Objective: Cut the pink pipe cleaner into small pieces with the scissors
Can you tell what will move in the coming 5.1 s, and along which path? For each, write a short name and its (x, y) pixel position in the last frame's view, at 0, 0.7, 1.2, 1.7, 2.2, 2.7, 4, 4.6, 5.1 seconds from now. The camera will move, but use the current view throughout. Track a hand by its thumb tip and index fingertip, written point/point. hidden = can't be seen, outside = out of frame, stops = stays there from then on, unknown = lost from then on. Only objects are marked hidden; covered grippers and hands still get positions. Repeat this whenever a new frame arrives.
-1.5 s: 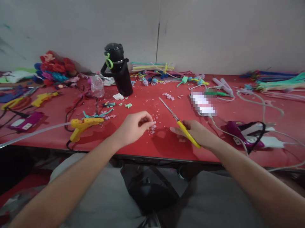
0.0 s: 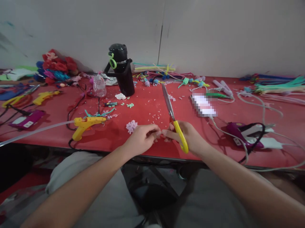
yellow-handled scissors: (174, 120) (178, 134) stops
short pink pipe cleaner: (161, 132) (150, 124) stops
left hand: (159, 133)/(159, 137) (148, 123)/(147, 133) (148, 122)/(147, 132) (148, 121)/(147, 133) (148, 122)/(147, 134) (147, 121)/(147, 133) (147, 122)/(147, 133) (148, 122)/(147, 132) (147, 122)/(145, 135)
right hand: (162, 132)/(172, 132) (174, 143)/(189, 141) (172, 144)/(189, 141) (173, 142)/(189, 142) (171, 142)/(190, 141) (173, 143)/(189, 142) (171, 142)/(190, 141) (172, 143)/(190, 141) (173, 143)/(189, 142)

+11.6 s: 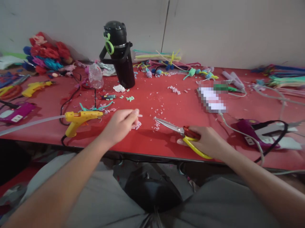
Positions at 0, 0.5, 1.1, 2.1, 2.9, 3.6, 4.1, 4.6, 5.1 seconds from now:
yellow-handled scissors: (183, 131) (181, 132) (177, 131) (190, 122) (192, 116) (188, 119) (186, 130) (186, 134) (185, 133)
short pink pipe cleaner: hidden hidden hidden (166, 91) (170, 132) (169, 132) (155, 123) (155, 121) (156, 121)
left hand: (140, 111)/(134, 126) (133, 100)/(127, 111) (174, 90)/(173, 87) (165, 91)/(162, 100) (168, 132)/(167, 137) (168, 133)/(167, 138) (154, 122)/(151, 131) (153, 118)/(148, 129) (154, 119)/(149, 129)
right hand: (177, 141)/(196, 140) (176, 140)/(193, 140) (174, 137)/(186, 138) (181, 130)/(196, 133) (173, 128)/(185, 131) (170, 131)/(182, 131) (180, 141)/(197, 140) (181, 144)/(200, 144) (180, 144)/(200, 144)

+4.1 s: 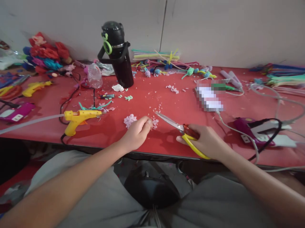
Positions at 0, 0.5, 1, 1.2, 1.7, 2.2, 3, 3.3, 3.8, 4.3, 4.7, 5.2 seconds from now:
right hand: (177, 139)/(193, 139) (177, 143)/(197, 142) (177, 142)/(196, 142) (177, 142)/(196, 142) (177, 143)/(197, 143) stops

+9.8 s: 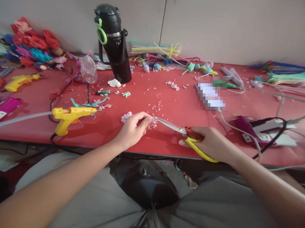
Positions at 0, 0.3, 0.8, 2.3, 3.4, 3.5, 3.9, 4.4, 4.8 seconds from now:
left hand: (153, 117)/(149, 126) (152, 117)/(150, 125) (152, 117)/(149, 126) (150, 115)/(149, 125) (151, 115)/(146, 127) (151, 116)/(146, 127) (151, 115)/(146, 127) (151, 117)/(146, 129) (129, 106)/(117, 115)

